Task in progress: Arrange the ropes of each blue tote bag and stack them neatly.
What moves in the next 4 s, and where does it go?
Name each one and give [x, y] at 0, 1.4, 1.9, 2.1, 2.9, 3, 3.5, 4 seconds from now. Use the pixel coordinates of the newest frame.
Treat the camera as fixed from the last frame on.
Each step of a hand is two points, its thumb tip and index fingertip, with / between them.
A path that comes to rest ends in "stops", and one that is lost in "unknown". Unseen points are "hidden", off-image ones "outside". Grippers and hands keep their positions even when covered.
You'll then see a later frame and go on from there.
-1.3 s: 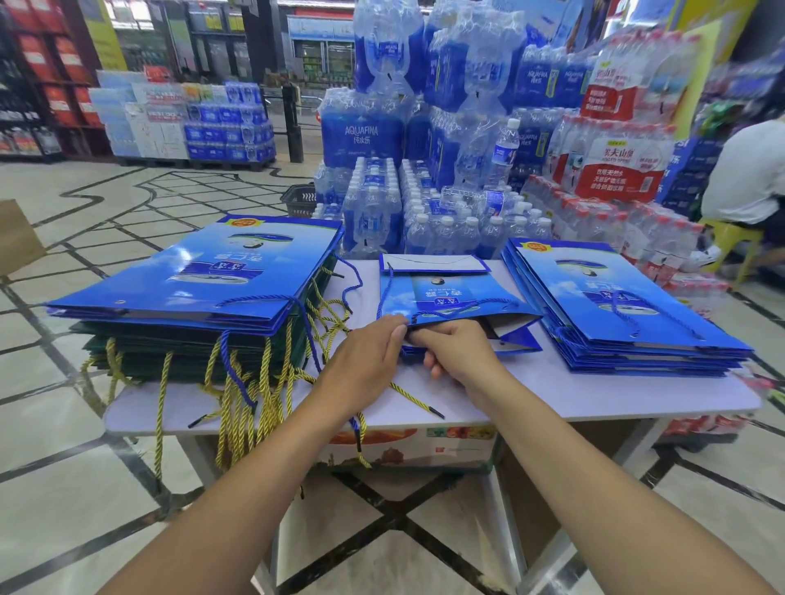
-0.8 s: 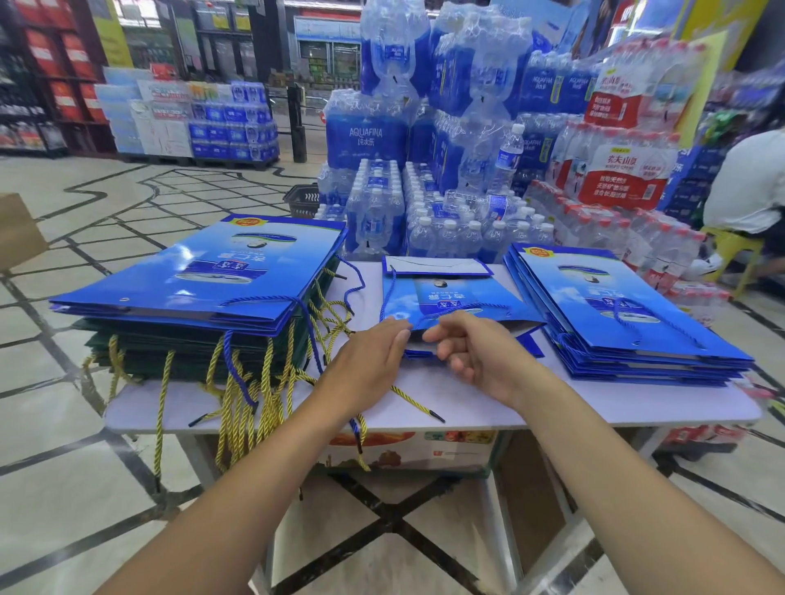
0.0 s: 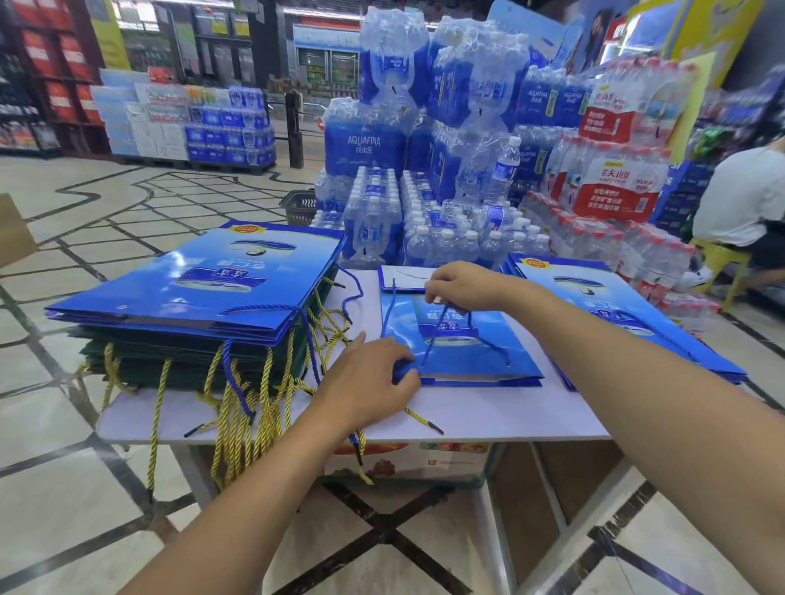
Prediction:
blue paper tote bag with rope handles: [451, 328] [440, 329] [420, 315] [420, 309] [470, 288] [471, 303] [464, 311] [453, 300]
left hand: [412, 368]/[411, 360] [430, 378]/[449, 362] [419, 363]/[433, 347] [415, 358]/[431, 339] [384, 319]/[401, 307] [371, 331]/[389, 315] [425, 367]/[427, 336] [403, 336]/[406, 330]
right hand: [426, 285]/[434, 302] [411, 283]/[437, 309] [469, 324]/[498, 322] [484, 315]/[493, 317] [427, 309]/[424, 306] [418, 347]/[413, 347] [507, 350]/[494, 353] [475, 371]/[472, 362]

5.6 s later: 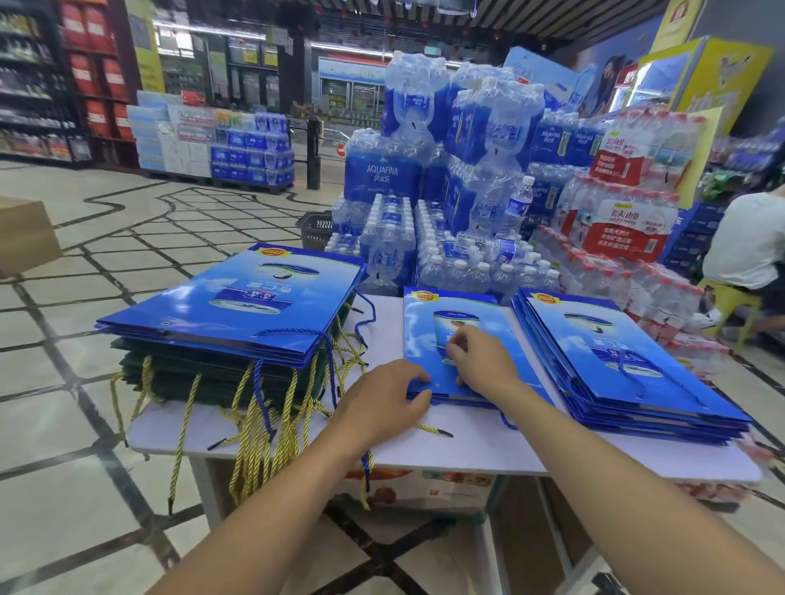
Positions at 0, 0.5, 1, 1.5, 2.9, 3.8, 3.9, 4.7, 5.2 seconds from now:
blue paper tote bag with rope handles: [464, 340] [464, 341] [466, 342] [462, 338] [463, 339] [465, 345] [467, 344] [461, 345] [466, 359]
left hand: [427, 388]/[429, 379] [428, 387]/[429, 376] [428, 390]/[430, 378] [424, 371]/[422, 385] [419, 360]/[418, 367] [423, 371]/[414, 384] [424, 373]/[415, 385] [454, 412]/[467, 390] [435, 388]/[442, 372]
right hand: [452, 345]/[452, 350] [449, 371]/[443, 369] [441, 377]/[436, 371] [442, 364]/[442, 376] [431, 378]/[435, 379] [480, 316]/[481, 334] [493, 279]/[493, 293] [445, 316]/[457, 336] [446, 332]/[454, 336]

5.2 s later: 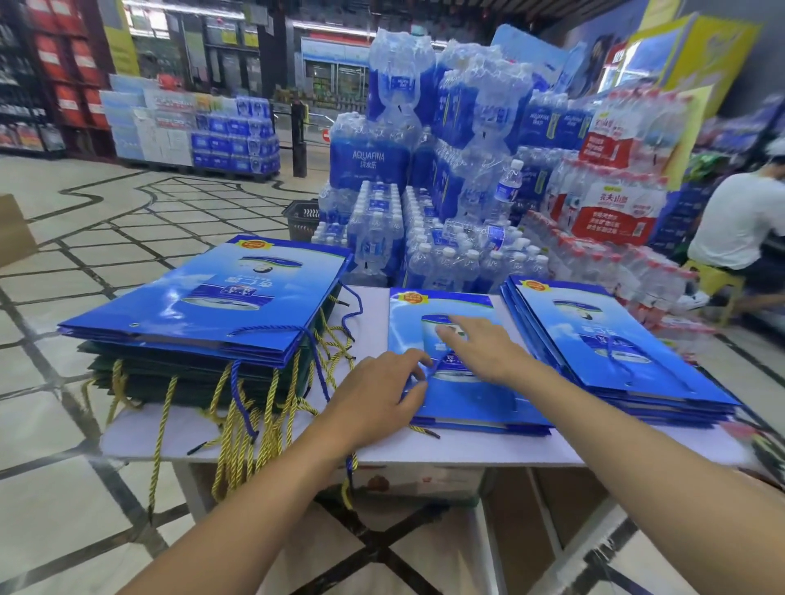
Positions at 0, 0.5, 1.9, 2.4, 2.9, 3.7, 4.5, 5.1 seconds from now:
blue paper tote bag with rope handles: [456, 351] [451, 349] [455, 337] [469, 221] [515, 131] [642, 208] [601, 330] [606, 329]
left hand: [425, 382]/[432, 364] [436, 339]/[437, 319] [416, 340]/[418, 336] [451, 176]/[464, 169] [465, 59]/[512, 7] [589, 251]/[574, 234] [559, 331]/[542, 316] [349, 293]/[318, 253]
right hand: [435, 324]/[445, 326] [432, 379]/[447, 347] [459, 353]/[472, 329] [525, 198]/[533, 117] [623, 121]/[653, 126] [719, 236]/[725, 254] [667, 344]/[681, 339] [459, 352]/[463, 330]

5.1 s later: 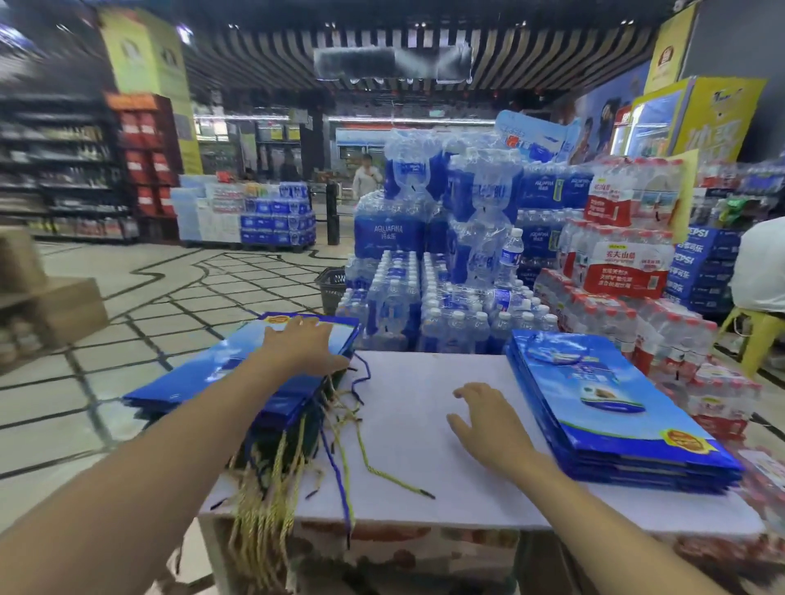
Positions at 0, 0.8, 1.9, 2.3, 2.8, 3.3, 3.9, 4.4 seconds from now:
blue paper tote bag with rope handles: [245, 362] [317, 337] [428, 419] [424, 412] [407, 415] [397, 410] [400, 410] [414, 411]
left hand: [349, 361]/[325, 326] [402, 320]/[383, 320] [426, 456]/[425, 425] [424, 438]/[422, 430] [417, 457]/[420, 435] stops
right hand: [452, 413]/[457, 392] [455, 358]/[443, 365] [488, 369]/[479, 367] [544, 505]/[524, 506] [478, 401]/[473, 399] [434, 475]/[418, 465] [432, 432]/[430, 430] [432, 442]/[424, 434]

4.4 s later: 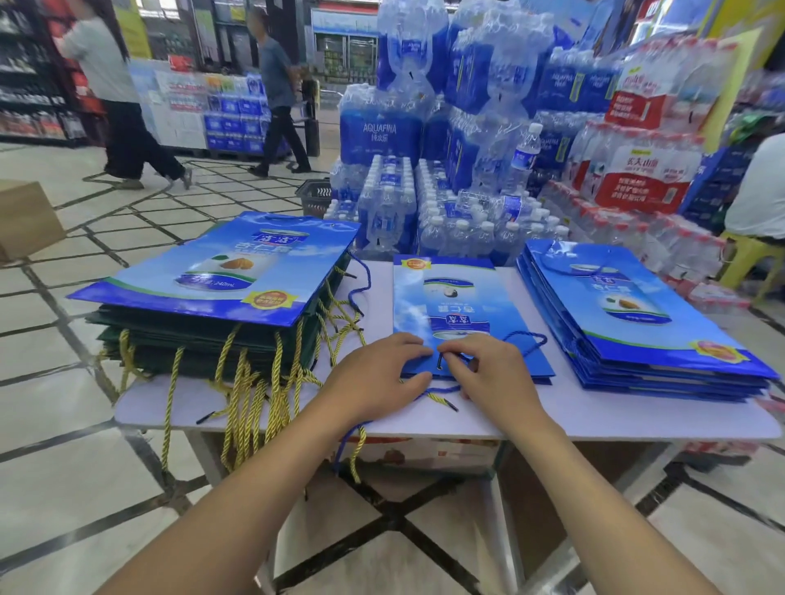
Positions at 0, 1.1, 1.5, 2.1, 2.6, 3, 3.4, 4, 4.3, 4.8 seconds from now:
blue paper tote bag with rope handles: [459, 312] [452, 305] [450, 300] [444, 302] [457, 313] [453, 318] [449, 317] [437, 311] [449, 279] [453, 279]
left hand: [430, 368]/[432, 344] [416, 342]/[412, 363] [413, 337]/[421, 342] [419, 341]/[421, 354] [423, 349]/[421, 363] [443, 379]/[459, 352] [443, 377]/[459, 361] [429, 364]/[433, 347] [447, 335]/[445, 328] [437, 245]/[457, 271]
right hand: [448, 354]/[439, 346] [460, 342]/[456, 332] [427, 334]/[425, 346] [445, 305]/[432, 322] [459, 277]/[464, 282] [420, 272]/[434, 305] [419, 275]/[445, 303] [485, 316]/[508, 319] [521, 281]/[518, 252] [462, 247]/[449, 251]

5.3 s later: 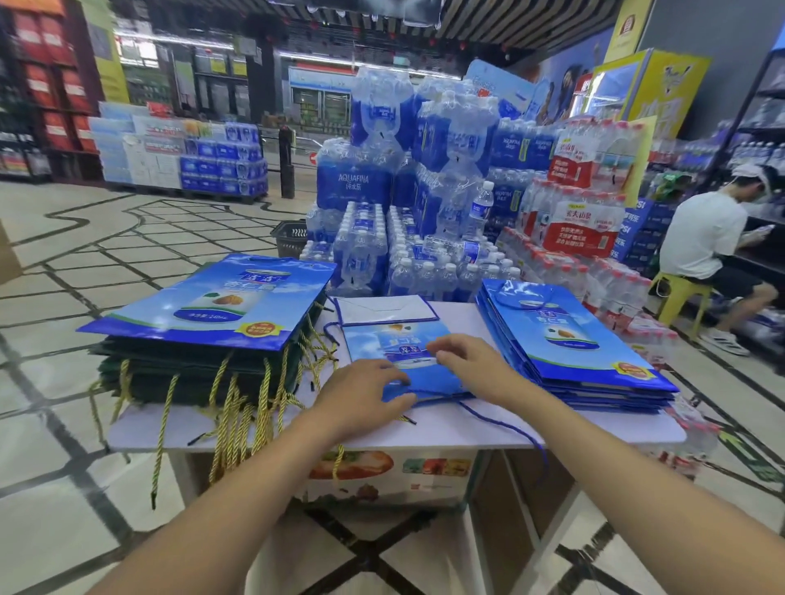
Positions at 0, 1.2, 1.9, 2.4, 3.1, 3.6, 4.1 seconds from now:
blue paper tote bag with rope handles: [399, 347] [396, 344] [394, 343] [396, 339] [393, 337] stops
left hand: [413, 391]/[410, 379] [355, 385]/[387, 366] [414, 393]/[398, 380] [419, 385]/[415, 366] [407, 366]/[411, 370] stops
right hand: [440, 355]/[426, 353] [415, 369]/[406, 364] [443, 362]/[433, 359] [442, 378]/[434, 382] [457, 356]/[453, 359] [437, 364]/[429, 378] [414, 372]/[416, 392]

